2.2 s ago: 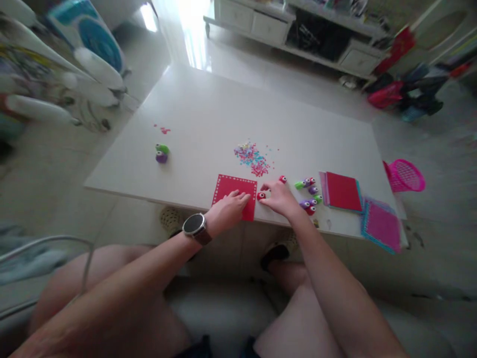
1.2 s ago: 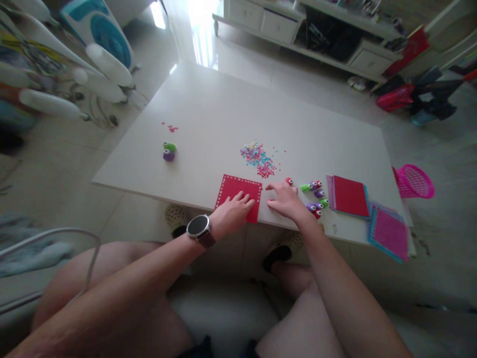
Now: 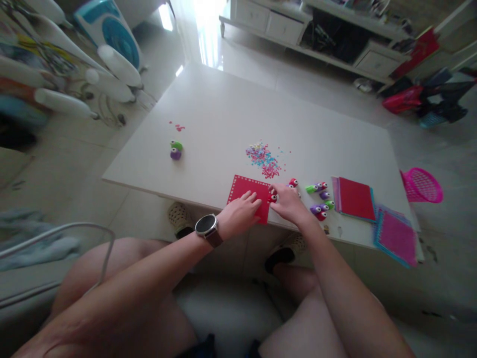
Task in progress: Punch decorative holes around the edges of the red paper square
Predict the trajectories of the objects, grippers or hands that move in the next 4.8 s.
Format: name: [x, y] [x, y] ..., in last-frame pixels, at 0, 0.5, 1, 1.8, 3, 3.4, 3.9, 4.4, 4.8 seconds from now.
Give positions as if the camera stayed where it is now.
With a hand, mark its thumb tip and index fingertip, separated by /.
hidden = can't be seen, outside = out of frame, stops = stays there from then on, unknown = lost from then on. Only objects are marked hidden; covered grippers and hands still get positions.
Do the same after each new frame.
red craft punch: [274, 196] [253, 193] [227, 176] [188, 150] stops
purple craft punch: hidden [290, 189] [290, 189] [290, 189] [288, 189] [280, 190] [275, 195] [274, 195] [271, 198]
right hand: [273, 202]/[267, 194] [255, 199]/[252, 193] [248, 207]/[242, 200] [252, 208]/[248, 206] [289, 191]/[285, 188] [280, 193]/[275, 191] [275, 197]/[271, 193] [275, 198]/[271, 195] [271, 201]/[269, 199]

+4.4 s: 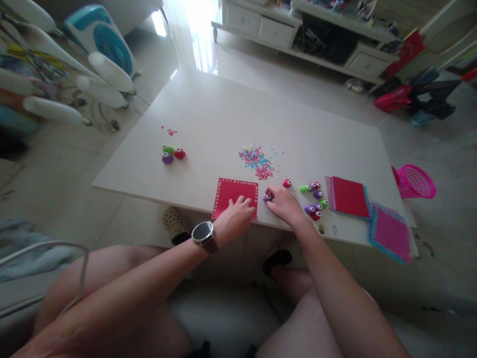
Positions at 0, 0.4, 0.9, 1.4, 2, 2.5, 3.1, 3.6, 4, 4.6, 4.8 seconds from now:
purple craft punch: [268, 197] [266, 200] [264, 202] [263, 204] [261, 205] [259, 205] [265, 204] [263, 204] [263, 205] [272, 202] [273, 202]
left hand: [249, 220]/[252, 220] [251, 213]/[252, 213] [252, 212]/[253, 212] [250, 217]/[252, 214] [246, 215]/[252, 214] [247, 214]/[255, 211] [244, 213]/[263, 203] [248, 213]/[261, 202] [246, 215]/[252, 213] stops
right hand: [270, 200]/[266, 197] [265, 203]/[264, 200] [265, 206]/[262, 204] [262, 207]/[259, 203] [260, 204]/[259, 205] [258, 204]/[258, 205] [262, 203]/[260, 202] [260, 205]/[261, 202] [262, 204]/[263, 198] [276, 202]/[271, 201] [276, 203]/[268, 199]

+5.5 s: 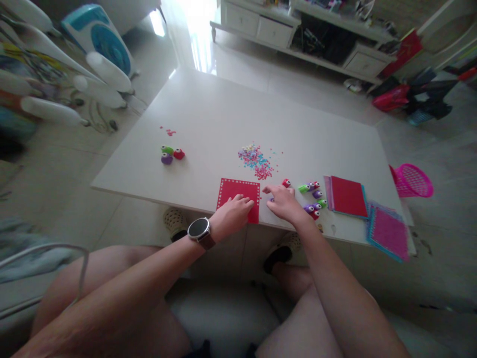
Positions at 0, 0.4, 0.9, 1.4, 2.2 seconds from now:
purple craft punch: [272, 201] [272, 201] [272, 201] [254, 195] hidden
left hand: [247, 214]/[250, 214] [242, 211]/[248, 210] [244, 211]/[249, 210] [256, 203]/[258, 193] [206, 176]/[210, 175]
right hand: [271, 201]/[262, 193] [266, 200]/[258, 189] [277, 202]/[269, 196] [259, 200]/[252, 191] [254, 204]/[249, 201]

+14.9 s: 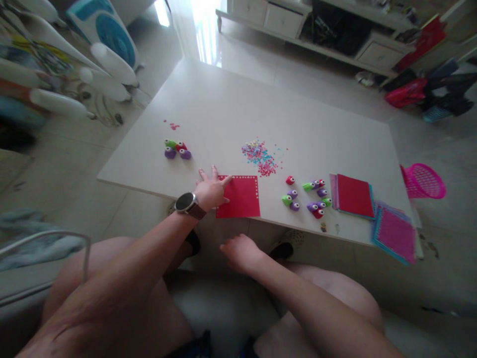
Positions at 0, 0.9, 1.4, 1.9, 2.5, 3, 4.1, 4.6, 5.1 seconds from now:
right hand: [230, 257]/[227, 256] [230, 258]/[226, 256] [230, 257]/[227, 256] [229, 257]/[226, 256] [230, 258]/[226, 256] [229, 256]/[226, 255] [229, 257]/[225, 255] [230, 256]/[227, 255] [276, 199]/[274, 202]

